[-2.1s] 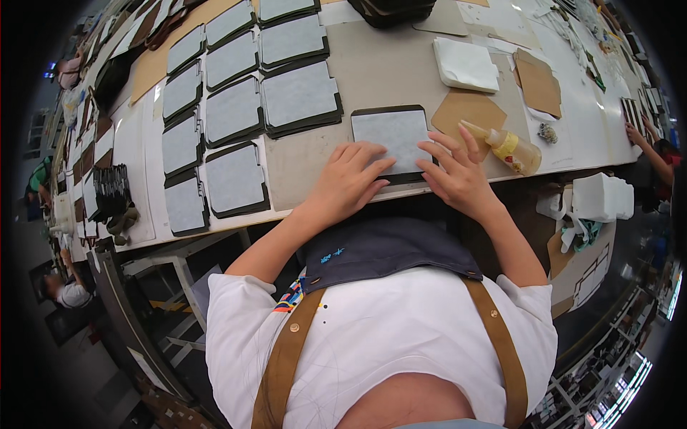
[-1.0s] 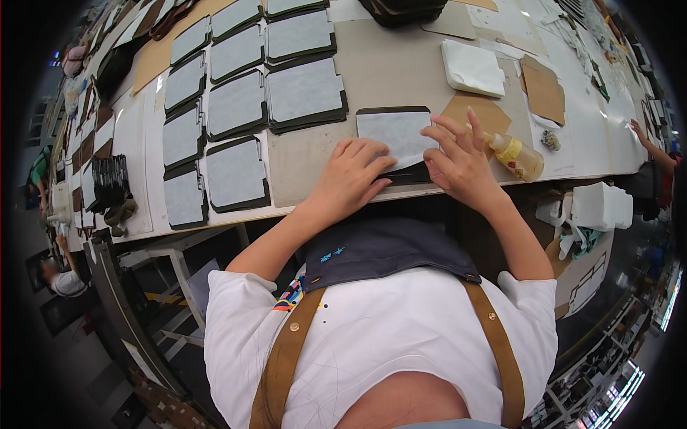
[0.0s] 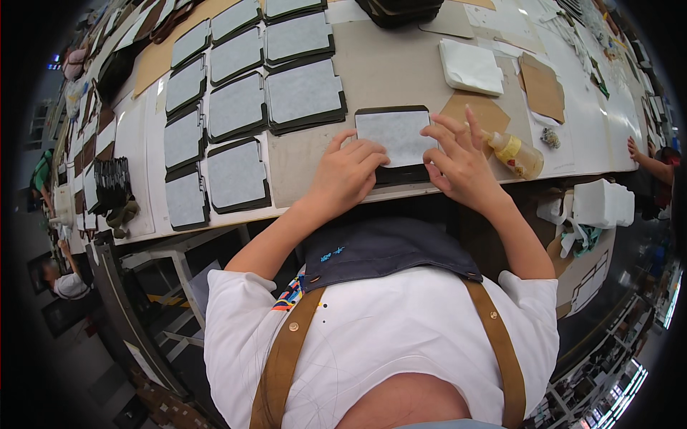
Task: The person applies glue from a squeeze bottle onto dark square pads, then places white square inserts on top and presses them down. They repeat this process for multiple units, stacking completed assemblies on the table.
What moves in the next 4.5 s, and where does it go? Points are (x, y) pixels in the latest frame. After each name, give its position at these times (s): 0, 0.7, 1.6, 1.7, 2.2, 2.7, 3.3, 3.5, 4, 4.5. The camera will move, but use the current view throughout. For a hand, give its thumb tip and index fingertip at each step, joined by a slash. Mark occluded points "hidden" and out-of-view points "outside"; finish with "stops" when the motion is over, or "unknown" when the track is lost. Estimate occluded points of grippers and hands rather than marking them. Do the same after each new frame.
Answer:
left hand: (369, 167)/(383, 161) (352, 174)/(377, 166) (340, 178)/(374, 172) (339, 178)/(373, 172) (360, 184)/(367, 144) (367, 205)/(374, 155) (371, 173)/(369, 137) (366, 166)/(370, 139) (334, 171)/(355, 159) (335, 178)/(357, 176)
right hand: (434, 164)/(435, 161) (431, 175)/(432, 170) (445, 185)/(429, 166) (447, 185)/(432, 165) (422, 188)/(438, 129) (392, 220)/(394, 162) (403, 160)/(398, 131) (401, 166)/(395, 135) (383, 214)/(372, 192) (382, 187)/(382, 174)

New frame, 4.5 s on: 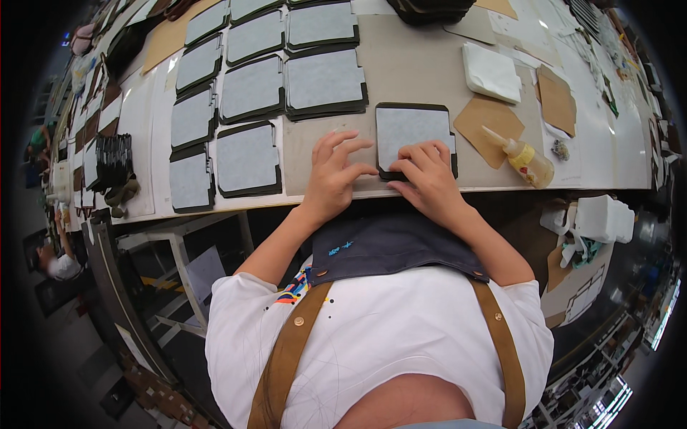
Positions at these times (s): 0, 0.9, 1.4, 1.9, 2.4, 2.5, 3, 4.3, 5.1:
glue squeeze bottle: (528, 163) (528, 163) (528, 163) (528, 163) (528, 163) (528, 163) (528, 163) (510, 149) (501, 151)
dark square pad: (414, 140) (415, 140) (380, 137) (253, 8) outside stops
white square insert: (413, 139) (414, 139) (380, 136) (253, 8) outside stops
left hand: (349, 170)/(372, 169) (374, 141)/(375, 127) (354, 121)/(347, 122) (234, 11)/(237, 12) (238, 1)/(230, 0) (244, 1)/outside outside (358, 63)/(355, 67) (336, 61)/(340, 71)
right hand: (397, 183)/(399, 170) (397, 179)/(399, 173) (409, 179)/(411, 169) (452, 156)/(453, 147) (454, 162)/(453, 154) (454, 161)/(453, 154) (493, 162)/(501, 151) (515, 160)/(543, 141) (504, 158)/(534, 144)

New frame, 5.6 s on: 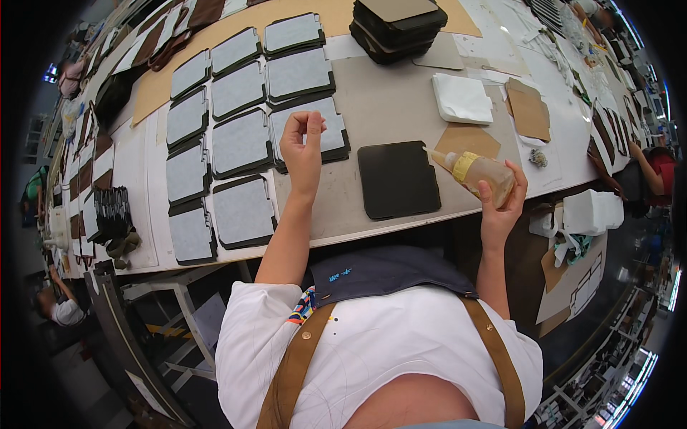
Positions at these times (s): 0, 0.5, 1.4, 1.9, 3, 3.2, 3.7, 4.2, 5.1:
glue squeeze bottle: (478, 174) (477, 175) (440, 177) (418, 168) (424, 170) (432, 178) (495, 133) (484, 133) (492, 156)
right hand: (480, 181)/(508, 162) (477, 182)/(505, 163) (435, 187)/(465, 160) (415, 182)/(441, 143) (433, 181)/(433, 130) (451, 183)/(448, 131) (513, 135)/(517, 110) (497, 136)/(503, 106) (501, 167)/(510, 124)

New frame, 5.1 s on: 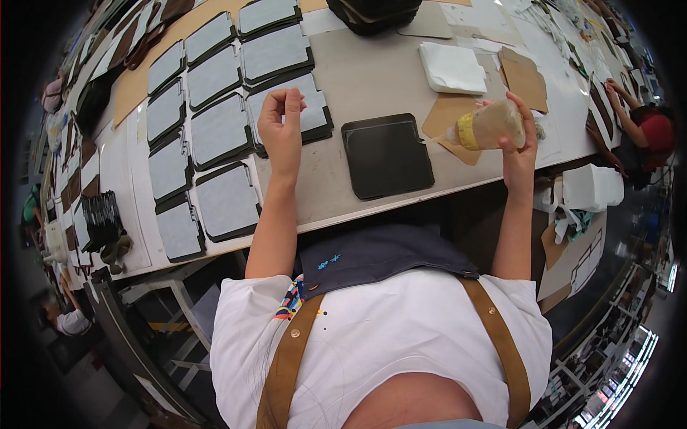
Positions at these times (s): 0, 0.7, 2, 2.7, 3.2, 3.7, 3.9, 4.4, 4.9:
glue squeeze bottle: (487, 128) (489, 139) (485, 224) (427, 234) (514, 165) (515, 158) stops
white square insert: hidden hidden hidden hidden hidden (452, 65) (449, 65) (530, 63) (381, 147)
left hand: (295, 89)/(299, 98) (292, 90)/(298, 97) (291, 87)/(298, 95) (294, 86)/(301, 96) (292, 89)/(302, 97) (302, 94)/(313, 99) (306, 95)/(314, 101) (362, 111)/(378, 97) (349, 126)/(372, 110)
right hand: (498, 139)/(506, 93) (500, 153)/(503, 104) (479, 233)/(516, 213) (412, 253)/(465, 217) (532, 177)/(526, 164) (456, 87)/(463, 79) (450, 68)/(452, 70) (533, 98)/(528, 92) (426, 144)/(424, 124)

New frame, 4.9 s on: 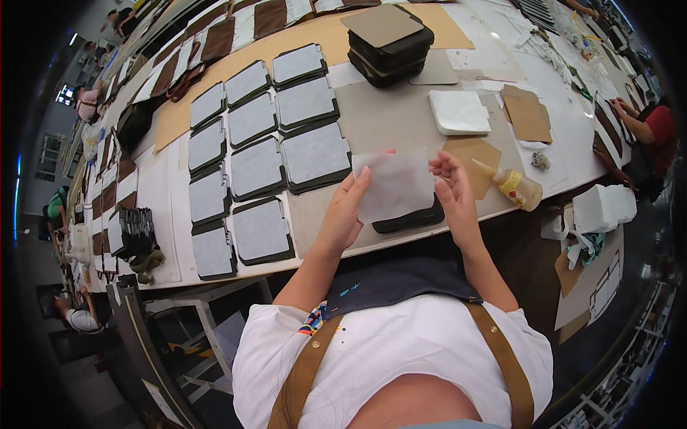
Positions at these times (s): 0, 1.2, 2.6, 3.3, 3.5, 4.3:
left hand: (367, 168)/(387, 154) (381, 205)/(379, 187) (380, 207)/(375, 189) (378, 210)/(371, 194) (378, 213)/(369, 193) (383, 215)/(375, 178)
right hand: (432, 182)/(432, 165) (423, 182)/(429, 181) (428, 186)/(428, 177) (429, 187)/(429, 174) (428, 187)/(429, 175) (411, 214)/(424, 167)

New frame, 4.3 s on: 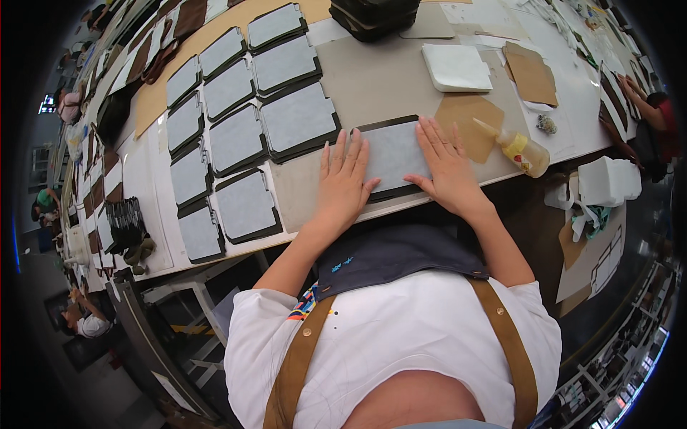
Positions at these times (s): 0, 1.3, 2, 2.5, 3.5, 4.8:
glue squeeze bottle: (522, 151) (522, 151) (522, 151) (522, 151) (525, 153) (478, 144)
dark square pad: (393, 158) (393, 158) (393, 154) (281, 104) (221, 92) (221, 92)
white square insert: (393, 157) (393, 157) (394, 152) (280, 104) (221, 91) (221, 91)
left hand: (376, 180)/(365, 140) (392, 215)/(405, 181) (347, 174)/(356, 182) (245, 108)/(247, 102) (275, 95)/(290, 105) (316, 103)/(317, 108)
right hand: (406, 178)/(419, 127) (422, 193)/(418, 177) (425, 182)/(426, 181) (456, 171)/(456, 159) (538, 161)/(544, 147) (482, 155)/(514, 131)

